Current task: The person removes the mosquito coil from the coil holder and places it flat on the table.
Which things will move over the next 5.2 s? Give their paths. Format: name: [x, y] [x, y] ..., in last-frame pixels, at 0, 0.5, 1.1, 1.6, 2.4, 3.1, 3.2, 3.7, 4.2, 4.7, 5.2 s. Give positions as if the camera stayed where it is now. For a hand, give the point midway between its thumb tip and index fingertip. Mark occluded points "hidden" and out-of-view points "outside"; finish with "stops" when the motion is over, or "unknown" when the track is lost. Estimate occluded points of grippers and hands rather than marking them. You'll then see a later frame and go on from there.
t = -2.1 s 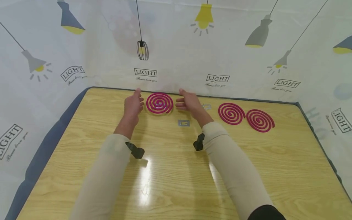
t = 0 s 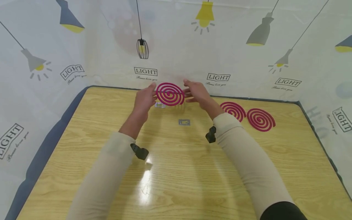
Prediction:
magenta spiral mosquito coil: [170, 94] [180, 94] [190, 97] [198, 101] [213, 112] [225, 120] [227, 122] [232, 130] [237, 133] [244, 137] [247, 138]
left hand: [157, 87] [168, 88] [178, 90] [187, 93] [202, 106] [212, 114] [213, 115] [221, 122] [227, 126] [234, 130] [239, 132]
right hand: [184, 83] [192, 82] [200, 83] [210, 88] [223, 98] [236, 107] [238, 108] [244, 114] [248, 118] [252, 120] [254, 122]

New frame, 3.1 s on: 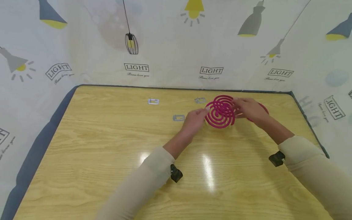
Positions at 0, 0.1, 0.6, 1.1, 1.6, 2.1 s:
magenta spiral mosquito coil: [219, 115] [221, 117] [227, 124] [232, 127] [238, 130] [242, 131]
left hand: [206, 109] [207, 110] [215, 117] [221, 121] [228, 124] [233, 126]
right hand: [230, 101] [231, 102] [238, 107] [242, 111] [246, 114] [248, 115]

